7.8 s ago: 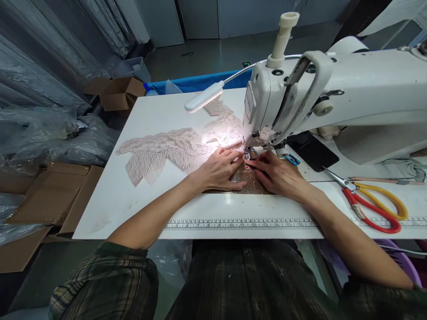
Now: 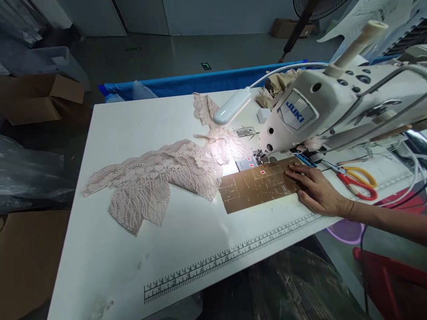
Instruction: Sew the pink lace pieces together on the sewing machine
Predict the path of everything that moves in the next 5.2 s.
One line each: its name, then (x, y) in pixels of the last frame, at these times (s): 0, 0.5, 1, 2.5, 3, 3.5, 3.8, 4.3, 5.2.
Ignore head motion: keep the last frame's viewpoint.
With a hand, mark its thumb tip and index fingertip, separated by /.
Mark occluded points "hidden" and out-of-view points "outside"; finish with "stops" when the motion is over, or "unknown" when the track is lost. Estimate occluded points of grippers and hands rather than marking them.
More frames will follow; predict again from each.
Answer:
pink lace piece: (157, 176) (157, 176) (157, 176) (190, 181) (344, 251) (292, 193) (281, 189) (289, 190) (258, 199)
right hand: (297, 192)/(285, 173) (295, 191)/(284, 173) (270, 162)/(267, 155) unknown

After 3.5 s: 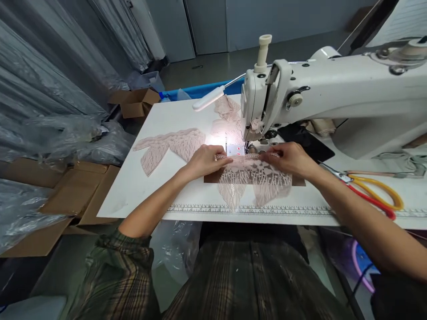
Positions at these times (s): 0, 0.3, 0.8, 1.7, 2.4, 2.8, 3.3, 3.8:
pink lace piece: (252, 176) (252, 175) (251, 173) (227, 178) (224, 177) stops
left hand: (233, 162)/(222, 166) (225, 161)/(214, 164) (241, 198)/(247, 172) (225, 166)/(220, 153) (223, 172)/(222, 157) stops
right hand: (258, 157)/(265, 163) (260, 163)/(270, 162) (264, 153)/(271, 158) (249, 168)/(241, 161) (246, 168)/(238, 160) (252, 171)/(240, 167) (252, 185)/(239, 181) (251, 183)/(241, 178)

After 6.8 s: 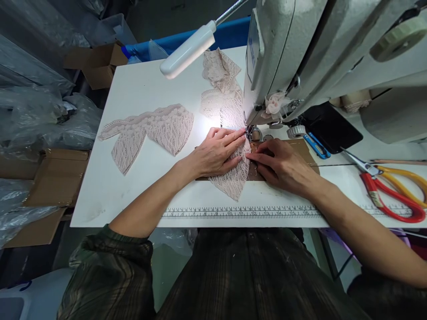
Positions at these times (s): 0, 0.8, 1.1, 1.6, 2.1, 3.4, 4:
pink lace piece: (232, 173) (234, 175) (234, 172) (236, 165) (237, 158) (229, 151) (228, 143)
left hand: (240, 158)/(247, 142) (244, 160)/(246, 154) (243, 164)/(246, 152) (244, 156)/(246, 142) (245, 147)/(245, 135) (245, 177)/(242, 164) (241, 170)/(245, 170)
right hand: (259, 164)/(247, 159) (259, 165)/(246, 158) (259, 163)/(246, 155) (258, 157)/(247, 150) (257, 157)/(246, 149) (247, 168)/(248, 170) (254, 180)/(245, 172)

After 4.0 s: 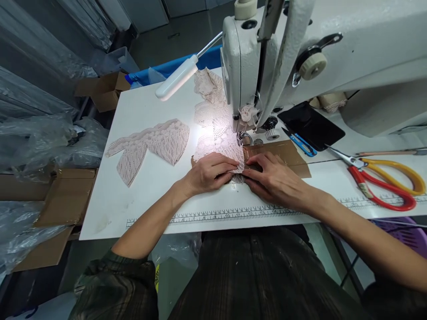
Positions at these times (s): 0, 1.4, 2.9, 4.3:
pink lace piece: (221, 149) (221, 153) (217, 146) (215, 136)
left hand: (235, 173)/(238, 172) (235, 178)/(234, 181) (234, 183)/(237, 171) (238, 171)/(238, 153)
right hand: (248, 182)/(240, 175) (254, 160)/(239, 157) (250, 160)/(240, 154) (248, 161)/(239, 154)

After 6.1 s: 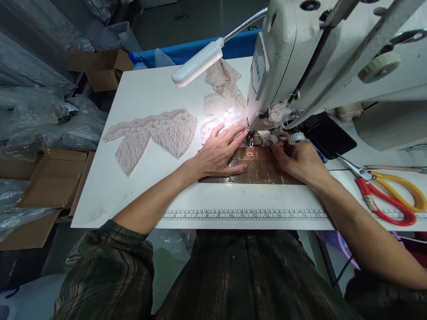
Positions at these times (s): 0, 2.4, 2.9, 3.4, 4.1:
pink lace piece: (220, 127) (217, 137) (215, 145) (216, 140) (225, 139)
left hand: (245, 167)/(250, 137) (203, 127)/(211, 114) (191, 145)/(194, 153) (191, 139)/(201, 134) (209, 142)/(224, 126)

